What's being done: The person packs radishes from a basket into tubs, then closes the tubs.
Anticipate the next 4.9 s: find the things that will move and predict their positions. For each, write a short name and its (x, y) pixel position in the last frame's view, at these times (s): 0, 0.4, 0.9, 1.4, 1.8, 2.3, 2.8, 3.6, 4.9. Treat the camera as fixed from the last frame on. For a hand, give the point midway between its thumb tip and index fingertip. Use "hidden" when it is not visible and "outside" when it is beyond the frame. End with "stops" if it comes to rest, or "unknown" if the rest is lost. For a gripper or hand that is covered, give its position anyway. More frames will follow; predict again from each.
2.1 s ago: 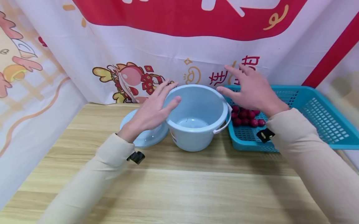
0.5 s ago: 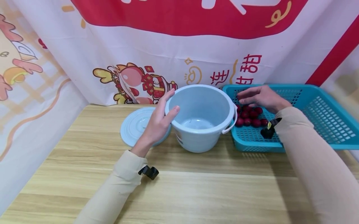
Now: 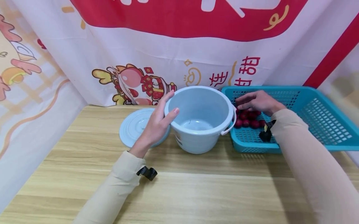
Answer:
red radish: (237, 110) (238, 110) (238, 110) (238, 109) (238, 108) (237, 100) (237, 93) (237, 86) (207, 86)
right hand: (233, 104) (234, 106) (233, 109) (233, 109) (232, 107) (235, 99) (237, 91) (237, 83) (209, 83)

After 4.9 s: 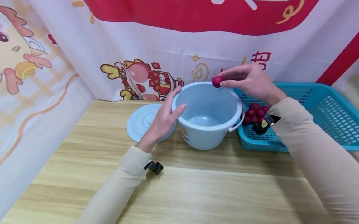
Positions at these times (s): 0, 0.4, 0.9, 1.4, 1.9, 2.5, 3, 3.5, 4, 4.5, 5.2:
red radish: (217, 82) (211, 88) (209, 93) (209, 96) (209, 97) (219, 125) stops
right hand: (217, 79) (211, 87) (210, 91) (209, 94) (209, 96) (209, 96) (227, 80) (242, 90) (239, 105) (240, 111) (240, 111)

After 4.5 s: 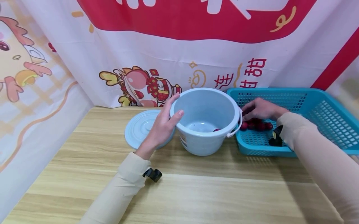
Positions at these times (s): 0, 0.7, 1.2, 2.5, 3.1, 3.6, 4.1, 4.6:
red radish: hidden hidden (241, 102) (206, 95) (204, 100) (204, 117) hidden hidden
right hand: (237, 116) (238, 115) (238, 100) (206, 93) (203, 99) (204, 101) (205, 102) (222, 87)

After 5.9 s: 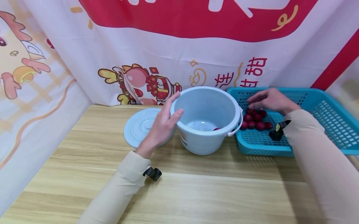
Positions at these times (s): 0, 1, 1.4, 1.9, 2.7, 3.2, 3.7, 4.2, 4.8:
red radish: (251, 111) (248, 111) (247, 111) (245, 107) (237, 85) (216, 82) (204, 94) (204, 97) (203, 127)
right hand: (245, 103) (244, 110) (243, 109) (241, 105) (235, 83) (215, 79) (203, 93) (203, 96) (205, 100)

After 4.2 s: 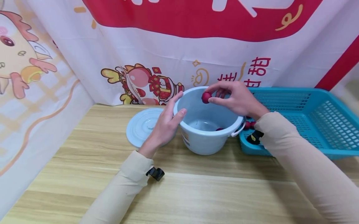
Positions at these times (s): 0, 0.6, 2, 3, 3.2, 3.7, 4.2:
red radish: (206, 97) (206, 127) hidden hidden hidden hidden hidden
right hand: (206, 96) (207, 100) (238, 88) (247, 106) (247, 108) (246, 112) (245, 113)

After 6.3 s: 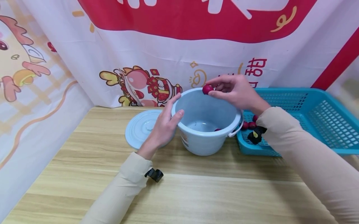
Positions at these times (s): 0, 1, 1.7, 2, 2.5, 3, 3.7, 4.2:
red radish: (208, 90) (203, 101) (203, 102) (203, 104) (200, 126) stops
right hand: (206, 89) (201, 101) (202, 102) (201, 103) (201, 105) (205, 97) (237, 88) (242, 105)

